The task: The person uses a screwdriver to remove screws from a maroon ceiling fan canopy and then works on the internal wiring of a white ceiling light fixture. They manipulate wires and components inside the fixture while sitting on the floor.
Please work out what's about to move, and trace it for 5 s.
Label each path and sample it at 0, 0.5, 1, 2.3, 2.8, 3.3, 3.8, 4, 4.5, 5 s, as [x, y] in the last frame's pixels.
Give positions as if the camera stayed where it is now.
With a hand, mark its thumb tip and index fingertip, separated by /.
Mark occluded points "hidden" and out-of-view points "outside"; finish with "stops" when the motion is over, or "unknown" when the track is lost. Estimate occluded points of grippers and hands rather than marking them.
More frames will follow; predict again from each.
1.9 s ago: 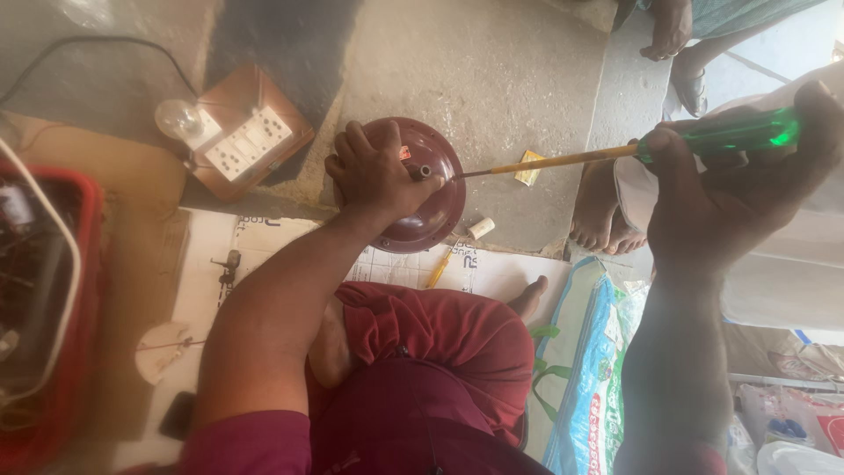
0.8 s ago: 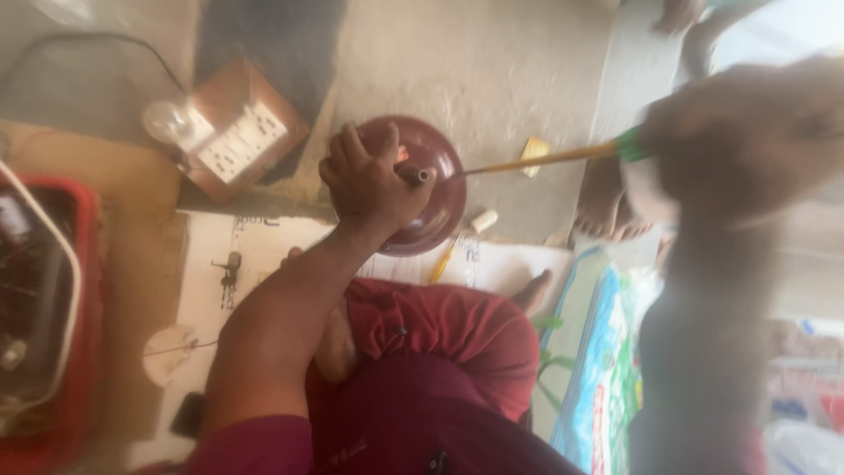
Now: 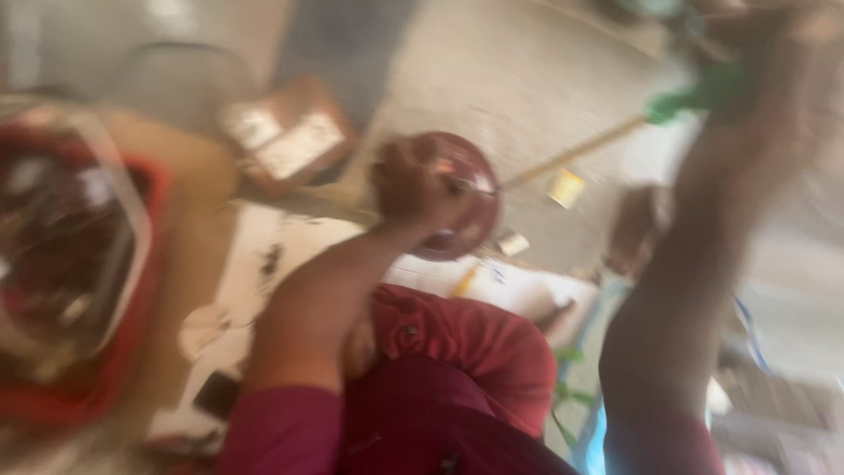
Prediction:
long green-handled screwdriver: [636, 124] [639, 138] [620, 122] [656, 129] [713, 202] [714, 222] [663, 206] [654, 208] [639, 221] [636, 210]
left hand: [472, 192]/[433, 150] [467, 198]/[434, 153] [464, 190]/[430, 148] [472, 184]/[438, 135] [469, 187]/[413, 129] [478, 194]/[431, 126] stops
right hand: [791, 82]/[796, 78] [709, 72]/[728, 63] [589, 144]/[617, 105] [621, 142]/[668, 105] [766, 180]/outside [752, 214]/[790, 186] [707, 207]/[729, 187] [693, 208]/[714, 189] [675, 214]/[696, 197] [737, 210]/[735, 184]

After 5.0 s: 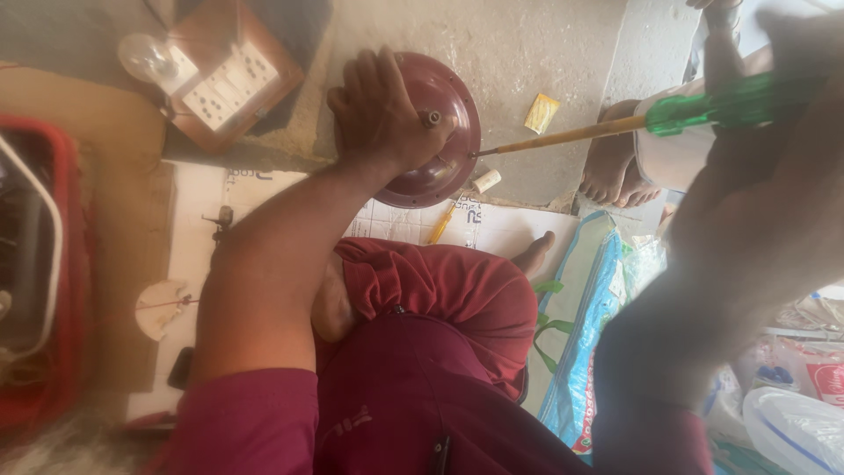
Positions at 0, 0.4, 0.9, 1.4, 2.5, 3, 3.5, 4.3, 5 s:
long green-handled screwdriver: [636, 123] [651, 156] [636, 88] [644, 91] [611, 102] [621, 46] [611, 71] [704, 117] [678, 159]
maroon ceiling fan motor housing: [410, 129] [413, 124] [405, 127] [406, 130] [404, 131] [404, 126] [404, 125] [396, 110] [390, 116]
left hand: [442, 122]/[383, 47] [441, 118]/[384, 40] [433, 114]/[372, 48] [432, 117]/[373, 48] [434, 115]/[378, 48] [435, 115]/[378, 44] [436, 114]/[375, 42] [439, 121]/[329, 73] [443, 117]/[357, 45]
right hand: [757, 109]/[762, 74] [669, 160]/[672, 144] [835, 11]/[792, 8] outside/[796, 30] [714, 16]/[714, 16] [575, 95]/[597, 42] [557, 95]/[584, 58] [787, 82]/[814, 45] [721, 179]/outside

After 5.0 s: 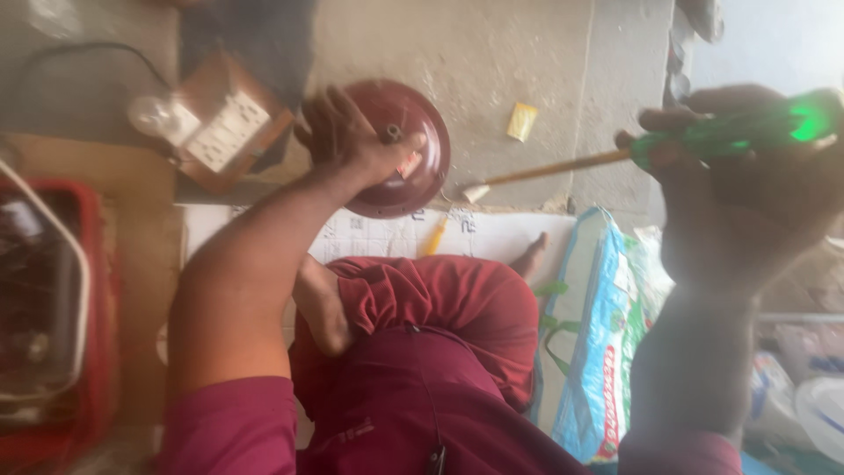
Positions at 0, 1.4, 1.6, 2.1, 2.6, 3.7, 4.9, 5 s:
long green-handled screwdriver: [625, 154] [548, 123] [532, 147] [520, 146] [538, 131] [545, 108] hidden hidden
maroon ceiling fan motor housing: [380, 148] [393, 156] [393, 153] [390, 155] [380, 149] [380, 149] [398, 162] [390, 168]
left hand: [421, 143]/[338, 89] [425, 135]/[352, 88] [418, 138]/[353, 95] [414, 154]/[355, 91] [335, 197]/[327, 182] [442, 185]/[445, 167] [393, 92]/[389, 97] [384, 91]/[376, 97]
right hand: [667, 168]/[795, 107] [567, 92]/[616, 31] [576, 86]/[591, 37] [622, 79]/[592, 70] [685, 26]/[644, 27] [497, 131]/[517, 90] [527, 340]/[536, 336] [524, 339]/[532, 334]

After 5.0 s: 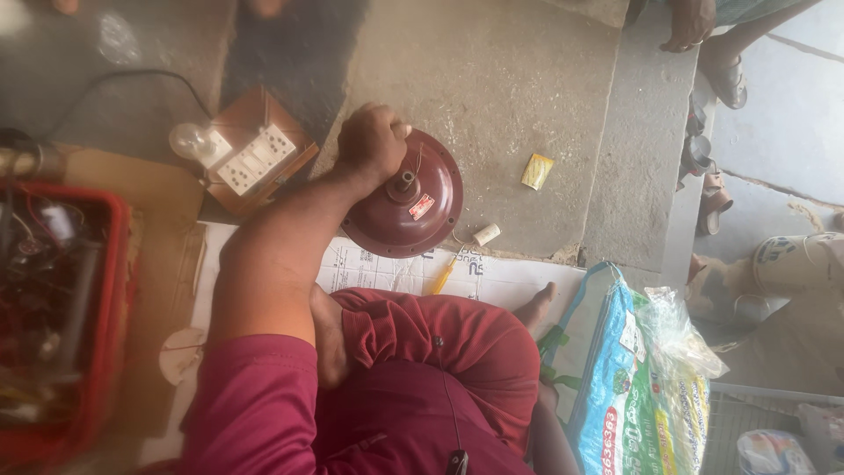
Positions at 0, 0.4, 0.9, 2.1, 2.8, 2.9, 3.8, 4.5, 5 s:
maroon ceiling fan motor housing: [402, 193] [407, 182] [407, 182] [411, 179] [403, 177] [393, 172] [315, 253] [326, 246] [337, 234]
left hand: [403, 123]/[395, 127] [217, 180]/[224, 184] [224, 297]/[219, 300] [434, 169]/[390, 129] [385, 133]/[384, 152] [368, 128]/[377, 147] [317, 214]/[304, 219] [332, 219]/[307, 221] [339, 234]/[327, 217]
right hand: [521, 375]/[530, 372] [492, 365]/[501, 358] [521, 375]/[529, 362] [513, 291]/[516, 281] [508, 290]/[511, 282] [506, 286]/[510, 277] [605, 266]/[610, 249] [733, 200]/[741, 192] [477, 233]/[488, 231]

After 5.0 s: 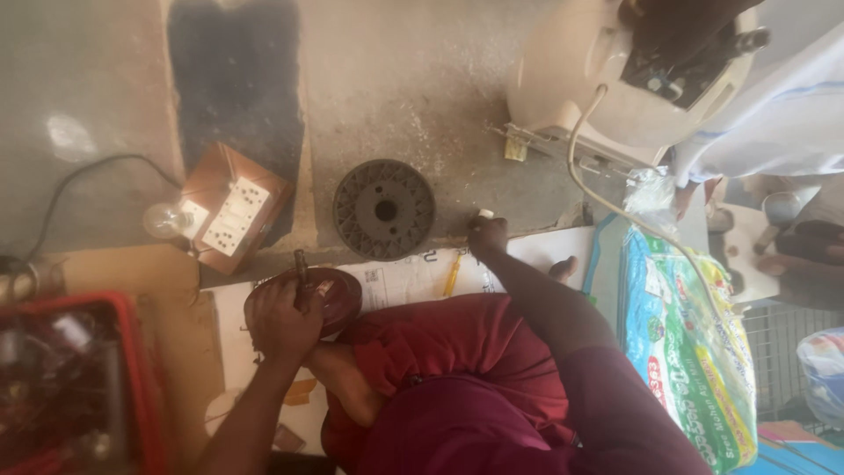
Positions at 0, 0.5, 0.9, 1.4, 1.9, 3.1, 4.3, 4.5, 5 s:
maroon ceiling fan motor housing: [306, 303] [305, 303] [315, 309] [306, 322] stops
black plastic spool: [384, 210] [384, 210] [384, 210] [357, 220] [319, 216] stops
small yellow screwdriver: [452, 273] [485, 257] [514, 242] [483, 201] [483, 201] hidden hidden hidden hidden
small white cylindrical capacitor: [485, 216] [476, 235] [529, 255] [533, 261] [533, 261] hidden hidden hidden hidden
white rounded fixture with cord: [630, 77] [630, 77] [630, 77] [580, 94] [582, 104] [478, 225] [480, 231] [483, 239] [475, 234]
white plastic cover plate: [745, 253] [745, 253] [745, 253] [745, 253] [745, 253] [745, 253] [711, 200] [711, 211] [669, 342]
left hand: [315, 292]/[297, 279] [312, 288]/[300, 280] [299, 263]/[288, 254] [334, 240]/[332, 234] [333, 315]/[337, 301] [510, 263]/[496, 231] [496, 321]/[489, 295] [493, 314]/[486, 285] [537, 390]/[534, 343]
right hand: [461, 225]/[472, 218] [450, 266]/[464, 239] [511, 269]/[532, 237] [649, 71]/[681, 54] [670, 39]/[671, 60] [562, 186]/[577, 187] [739, 218]/[711, 210] [725, 232]/[717, 224] [664, 348]/[650, 322]

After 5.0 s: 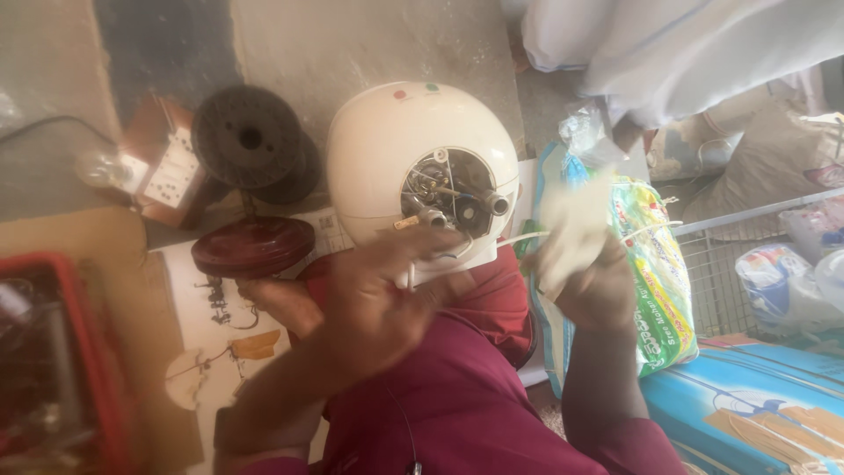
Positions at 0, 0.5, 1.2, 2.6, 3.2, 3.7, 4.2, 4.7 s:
white plastic cover plate: [572, 232] [624, 156] [209, 137] [235, 171] stops
left hand: [454, 286]/[451, 244] [370, 275]/[366, 243] [247, 159]/[229, 129] [482, 193]/[496, 195] [476, 179]/[490, 189] [472, 180]/[484, 186] [473, 180]/[485, 177] [467, 212]/[471, 213]
right hand: [579, 251]/[569, 231] [616, 199]/[622, 194] [445, 185]/[456, 126] [494, 179]/[502, 181] [507, 193]/[509, 175] [502, 171]/[502, 185] [521, 171]/[518, 191] [504, 205]/[500, 192]

